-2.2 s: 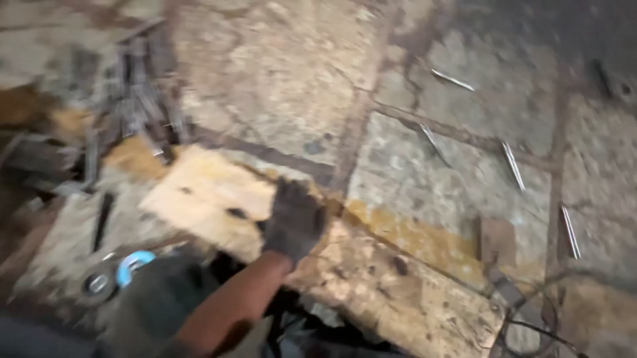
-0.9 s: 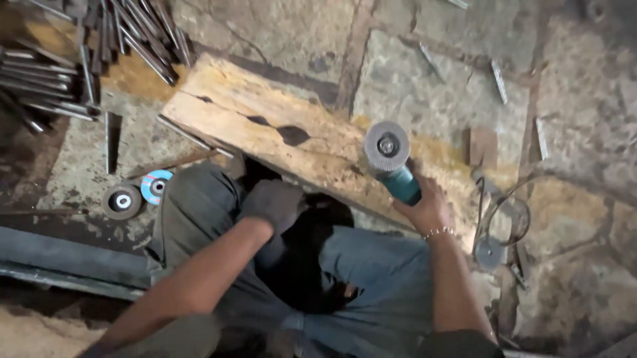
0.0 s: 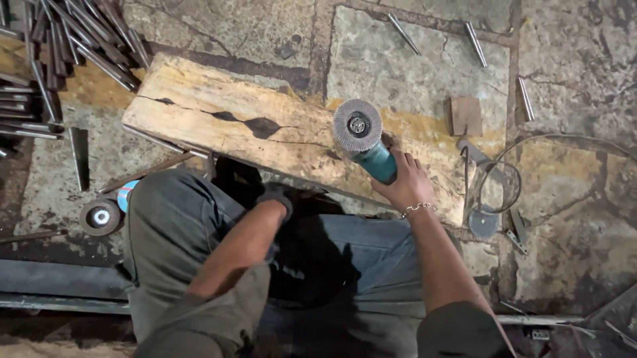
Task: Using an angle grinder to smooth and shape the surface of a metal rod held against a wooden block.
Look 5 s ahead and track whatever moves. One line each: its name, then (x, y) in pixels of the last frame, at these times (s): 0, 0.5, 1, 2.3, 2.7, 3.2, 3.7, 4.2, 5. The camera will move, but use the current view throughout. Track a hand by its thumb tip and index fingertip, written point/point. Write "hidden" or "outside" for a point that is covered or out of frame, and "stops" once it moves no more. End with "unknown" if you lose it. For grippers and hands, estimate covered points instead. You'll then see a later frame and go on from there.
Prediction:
teal angle grinder: (371, 152) (368, 158) (374, 154) (378, 157) (378, 157) (379, 156) (378, 155) (377, 156) (382, 166)
dark metal rod: (78, 159) (78, 159) (78, 159) (86, 152) (172, 133) (311, 151) (308, 148) (308, 143) (314, 140)
left hand: (305, 209)/(305, 206) (312, 194)/(313, 188) (250, 193)/(241, 189) (99, 165)/(85, 177) (140, 152)/(140, 147) (286, 144)/(291, 141) (287, 143)/(293, 132) (287, 146)/(295, 124) (308, 174)/(301, 158)
right hand: (374, 182)/(394, 148) (370, 187)/(392, 151) (376, 183)/(394, 144) (377, 183)/(402, 152) (372, 184)/(401, 147) (373, 183)/(402, 147) (372, 181)/(401, 146) (372, 181)/(400, 148) (379, 193)/(412, 155)

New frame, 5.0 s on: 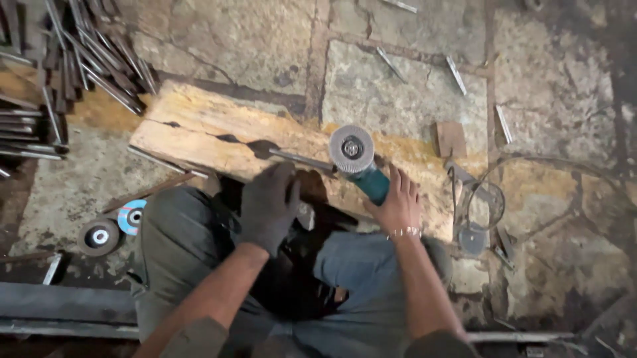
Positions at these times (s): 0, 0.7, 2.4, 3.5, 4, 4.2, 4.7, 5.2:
left hand: (297, 183)/(291, 169) (343, 200)/(335, 175) (287, 155)/(282, 144) (288, 211)/(286, 210) (302, 205)/(301, 200) (315, 212)/(304, 209) (291, 170)/(287, 167) (298, 130)/(292, 109)
right hand: (366, 202)/(395, 165) (288, 218)/(285, 194) outside/(91, 344) (334, 214)/(342, 205) (343, 213)/(354, 205) (351, 210)/(369, 200) (374, 195)/(389, 186) (411, 97)/(425, 88)

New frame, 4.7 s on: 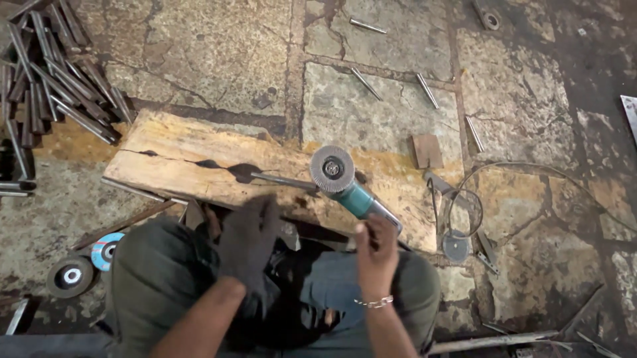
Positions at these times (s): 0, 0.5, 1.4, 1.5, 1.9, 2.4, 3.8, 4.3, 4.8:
shiny metal rod: (366, 84) (366, 84) (368, 108) (366, 114) (373, 183) (305, 212) (310, 220) (279, 232) (284, 226)
left hand: (277, 205)/(273, 201) (282, 163)/(275, 143) (271, 163)/(264, 143) (269, 163)/(262, 142) (269, 163)/(264, 148) (280, 201)/(277, 185) (70, 296)/(68, 291) (256, 217)/(272, 206) (278, 225)/(291, 213)
right hand: (361, 225)/(375, 216) (390, 125)/(402, 117) (383, 119)/(383, 120) (394, 123)/(389, 128) (386, 231)/(377, 222) (330, 241)/(324, 236) (323, 255)/(318, 240) (305, 259)/(307, 241) (295, 264)/(303, 249)

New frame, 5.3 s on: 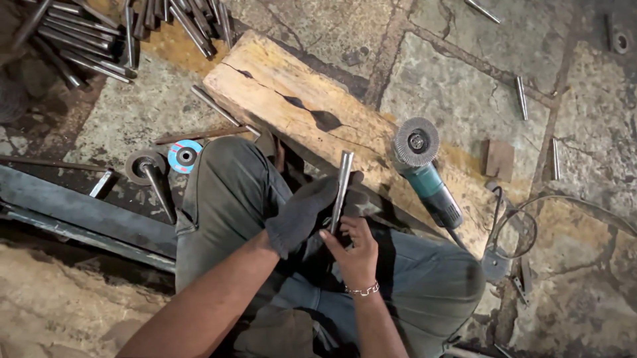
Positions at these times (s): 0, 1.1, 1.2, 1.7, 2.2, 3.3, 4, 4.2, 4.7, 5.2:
teal angle grinder: (425, 178) (419, 178) (419, 178) (447, 185) (489, 280) (461, 302) (477, 303) (466, 291) (441, 254) (461, 173)
shiny metal rod: (340, 192) (346, 123) (344, 133) (345, 135) (366, 157) (370, 160) (370, 160) (370, 160) (370, 160) (361, 155)
left hand: (335, 182)/(354, 179) (339, 128)/(343, 120) (337, 130)/(346, 123) (341, 134)/(346, 126) (362, 156)/(370, 146) outside/(419, 334) (388, 342)/(420, 325) (383, 331)/(413, 314) (378, 321)/(397, 261) (358, 143)/(355, 125)
right hand: (322, 233)/(342, 220) (404, 197)/(443, 168) (402, 195)/(440, 169) (433, 194)/(469, 176) (480, 302)/(471, 272) (470, 345)/(431, 265) (516, 321)/(466, 264) (493, 296)/(453, 260) (457, 243)/(433, 239) (438, 180)/(469, 168)

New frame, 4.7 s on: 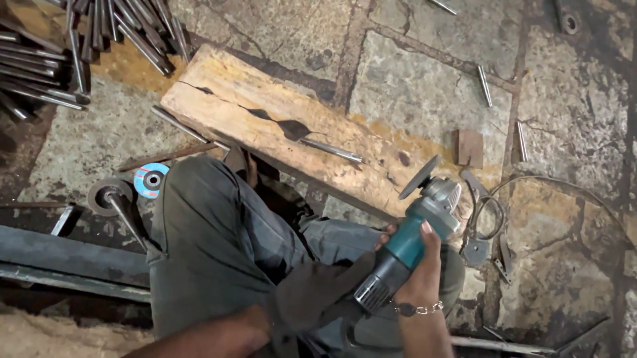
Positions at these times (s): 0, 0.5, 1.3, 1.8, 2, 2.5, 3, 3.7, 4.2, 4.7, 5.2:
teal angle grinder: (410, 239) (423, 155) (391, 164) (387, 159) (386, 155) (401, 174) (393, 170) (384, 156) (397, 183) (391, 171) (387, 163)
shiny metal rod: (330, 150) (326, 146) (328, 151) (331, 142) (333, 136) (334, 141) (329, 151) (331, 135) (330, 144) (331, 153) (331, 143)
left hand: (357, 314)/(369, 252) (318, 136)/(314, 118) (321, 135)/(313, 108) (328, 109)/(321, 83) (328, 103)/(322, 84) (326, 108)/(319, 84) (320, 145)/(319, 118) (329, 106)/(321, 94) (323, 114)/(319, 91) (316, 155)/(325, 128) (324, 124)/(328, 103)
right hand: (425, 225)/(403, 223) (402, 164)/(430, 148) (371, 178)/(398, 159) (369, 174)/(398, 154) (370, 170)/(396, 151) (386, 190)/(413, 171) (373, 185)/(402, 168) (367, 169)/(394, 150) (379, 198)/(407, 176) (372, 187)/(403, 172) (368, 178)/(397, 158)

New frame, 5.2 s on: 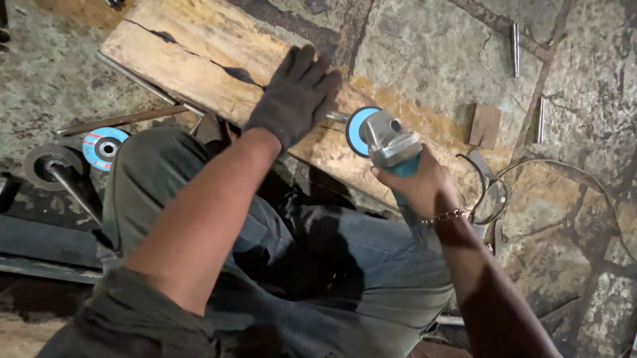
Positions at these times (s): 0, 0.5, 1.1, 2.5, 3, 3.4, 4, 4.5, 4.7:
teal angle grinder: (398, 157) (398, 151) (440, 224) (416, 170) (397, 162) (390, 153) (389, 167) (415, 201) (408, 179)
shiny metal rod: (333, 115) (332, 99) (361, 134) (332, 128) (332, 132) (328, 123) (334, 110) (334, 136) (335, 133)
left hand: (329, 98)/(337, 70) (331, 76)/(323, 72) (363, 131)/(374, 104) (326, 94)/(318, 57) (328, 114)/(324, 77) (331, 88)/(328, 54) (332, 71)/(322, 57) (332, 106)/(344, 75) (331, 106)/(339, 71)
right hand: (373, 175)/(410, 151) (372, 169)/(407, 143) (421, 224)/(432, 216) (387, 183)/(423, 158) (371, 175)/(405, 139) (366, 169)/(403, 134) (366, 186)/(396, 157) (388, 214)/(414, 185) (381, 195)/(410, 171)

